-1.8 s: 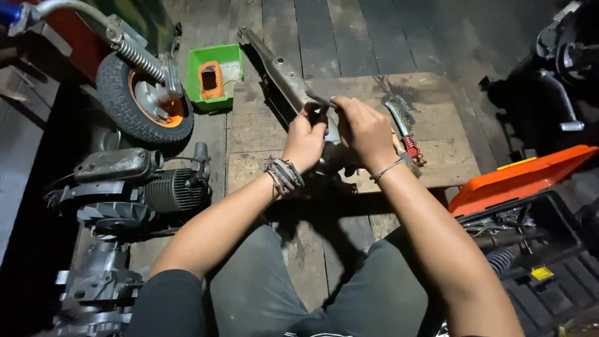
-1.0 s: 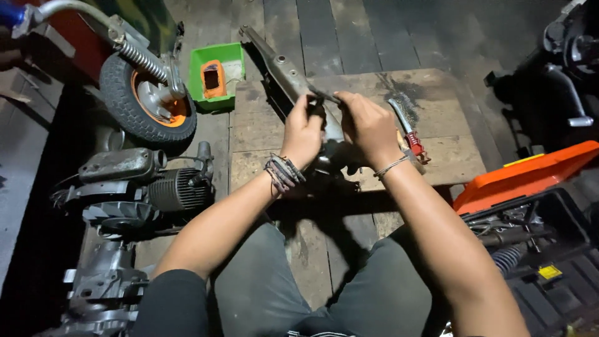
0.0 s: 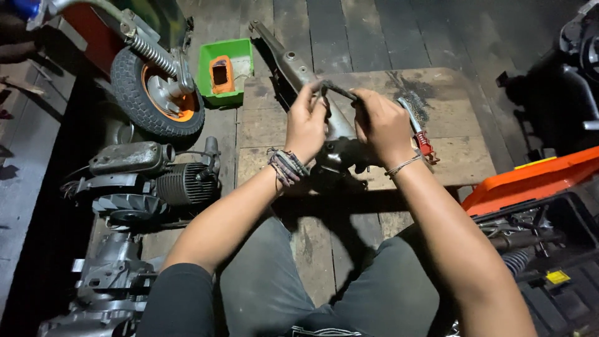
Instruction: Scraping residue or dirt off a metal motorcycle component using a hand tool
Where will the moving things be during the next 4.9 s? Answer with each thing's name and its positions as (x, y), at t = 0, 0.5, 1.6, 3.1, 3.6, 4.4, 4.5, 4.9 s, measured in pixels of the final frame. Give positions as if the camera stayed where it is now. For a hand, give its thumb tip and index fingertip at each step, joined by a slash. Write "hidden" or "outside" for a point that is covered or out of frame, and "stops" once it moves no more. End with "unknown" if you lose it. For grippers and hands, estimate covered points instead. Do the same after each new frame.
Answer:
black flat brush: (344, 94) (359, 87) (353, 89) (356, 89) (346, 96) (355, 112) (369, 106) (352, 120)
small metal sleeve pin: (320, 95) (315, 84) (334, 96) (334, 103) (329, 110) (329, 119) (328, 118) (327, 124)
left hand: (320, 105)/(327, 84) (313, 92)/(319, 77) (338, 108)/(336, 84) (335, 105)/(344, 95) (335, 118)/(343, 109) (337, 126)/(334, 126) (334, 124)/(326, 126) (336, 127)/(331, 126)
right hand: (361, 109)/(352, 93) (373, 108)/(368, 86) (368, 104)/(361, 88) (362, 101)/(356, 96) (352, 109)/(352, 105) (361, 115)/(366, 110) (377, 112)/(377, 105) (365, 118)/(365, 106)

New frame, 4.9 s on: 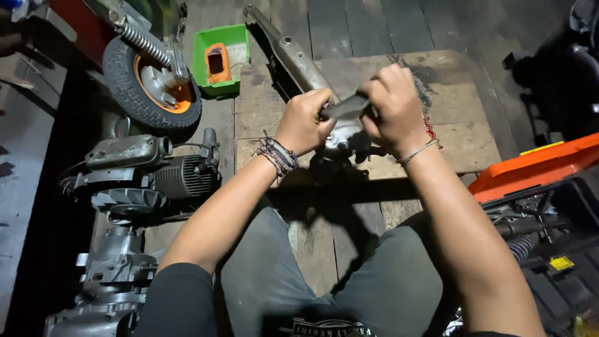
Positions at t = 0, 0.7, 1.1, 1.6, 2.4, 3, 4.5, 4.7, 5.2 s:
black flat brush: (351, 107) (348, 110) (362, 101) (347, 114) (353, 94) (342, 100) (343, 98) (345, 98) (387, 57)
small metal sleeve pin: (325, 111) (324, 112) (324, 112) (326, 112) (326, 107) (324, 110) (332, 112) (330, 112) (316, 88)
left hand: (334, 114)/(330, 113) (334, 111)/(330, 112) (332, 108)/(326, 110) (340, 112)/(334, 111) (336, 108)/(331, 108) (341, 108)/(337, 100) (346, 111)/(340, 113) (347, 110)/(340, 115) (325, 96)/(324, 88)
right hand: (364, 104)/(364, 92) (355, 111)/(359, 92) (382, 98)/(372, 86) (352, 119)/(356, 93) (366, 100)/(366, 97) (349, 108)/(358, 109) (349, 107)/(356, 102) (354, 106)/(361, 104) (363, 86)/(386, 76)

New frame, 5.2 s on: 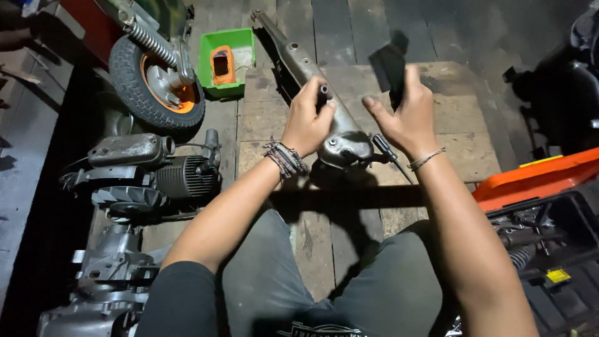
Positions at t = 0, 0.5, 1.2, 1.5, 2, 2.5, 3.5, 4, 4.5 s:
black flat brush: (392, 67) (362, 90) (374, 85) (393, 94) (359, 79) (361, 72) (357, 74) (343, 85) (362, 72)
small metal sleeve pin: (322, 95) (334, 95) (344, 102) (334, 92) (338, 94) (332, 85) (322, 79) (329, 97) (333, 93)
left hand: (330, 103)/(330, 95) (330, 104)/(337, 88) (342, 110)/(349, 98) (336, 95)/(338, 95) (337, 98)/(338, 104) (333, 89)/(339, 91) (322, 80)/(335, 82) (328, 93)/(342, 98) (328, 91)/(347, 85)
right hand: (368, 95)/(391, 86) (362, 95)/(373, 124) (373, 94)/(378, 118) (393, 85)/(393, 89) (366, 97)/(366, 91) (364, 94)/(365, 84) (362, 99)/(366, 83) (346, 109)/(348, 91) (364, 92)/(367, 78)

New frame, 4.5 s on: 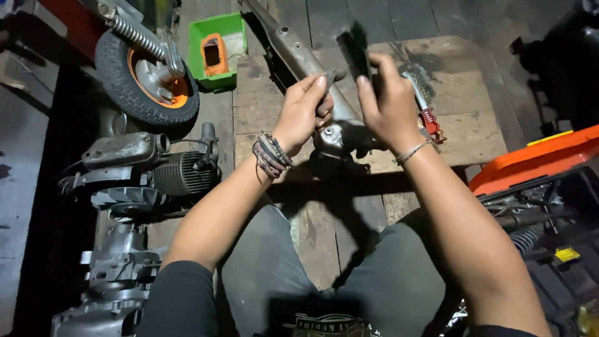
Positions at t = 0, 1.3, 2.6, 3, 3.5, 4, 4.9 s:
black flat brush: (358, 56) (343, 70) (342, 77) (348, 72) (344, 75) (350, 73) (344, 77)
small metal sleeve pin: (328, 81) (330, 88) (313, 71) (330, 83) (323, 80) (329, 81) (322, 78)
left hand: (323, 79)/(342, 72) (337, 102)/(344, 93) (317, 77)/(320, 62) (335, 92)/(342, 98) (333, 92)/(342, 85) (334, 93)/(345, 91) (329, 92)/(340, 75)
right hand: (361, 78)/(363, 62) (349, 92)/(350, 73) (350, 94)/(348, 73) (358, 92)/(353, 70) (351, 93)/(348, 74) (355, 96)/(353, 77) (350, 98)/(347, 80)

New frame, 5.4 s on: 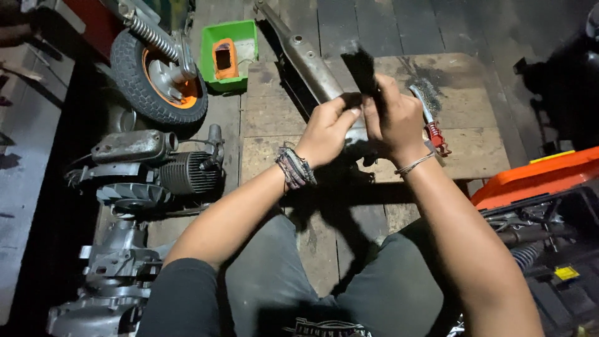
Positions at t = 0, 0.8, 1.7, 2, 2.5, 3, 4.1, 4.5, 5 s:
black flat brush: (362, 72) (348, 86) (353, 86) (358, 85) (374, 71) (350, 80) (349, 79) (366, 68) (350, 77)
small metal sleeve pin: (351, 101) (328, 85) (338, 95) (341, 98) (341, 91) (323, 80) (331, 89) (341, 85) (325, 81)
left hand: (356, 113)/(363, 113) (331, 93)/(345, 84) (342, 104)/(353, 94) (349, 113)/(358, 113) (343, 97)/(342, 81) (328, 84)/(332, 68) (338, 93)/(345, 78) (342, 92)/(347, 75) (328, 85)/(338, 69)
right hand: (369, 96)/(370, 79) (358, 105)/(356, 88) (359, 103)/(358, 86) (363, 105)/(362, 86) (379, 94)/(380, 73) (358, 104)/(354, 87) (354, 103)/(350, 85) (367, 94)/(365, 77) (355, 103)/(352, 86)

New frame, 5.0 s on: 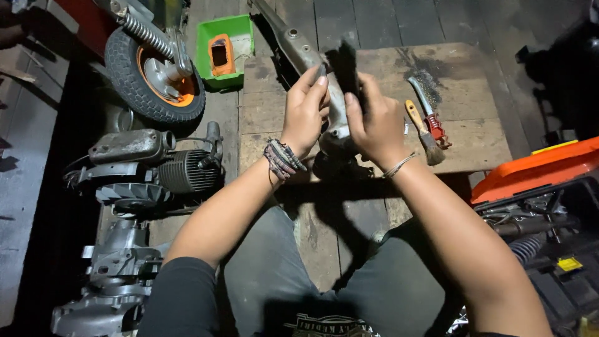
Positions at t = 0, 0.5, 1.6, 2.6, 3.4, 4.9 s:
black flat brush: (345, 69) (355, 64) (346, 70) (376, 52) (347, 70) (346, 73)
small metal sleeve pin: (320, 74) (337, 86) (328, 82) (329, 80) (323, 78) (335, 92)
left hand: (324, 79)/(333, 62) (343, 94)/(352, 82) (330, 88)/(328, 72) (331, 85)/(338, 71) (326, 83)/(330, 72) (341, 101)/(348, 95)
right hand: (351, 96)/(348, 79) (358, 92)/(354, 74) (351, 96)/(348, 77) (375, 79)/(376, 65) (353, 96)/(352, 77) (349, 98)/(347, 78)

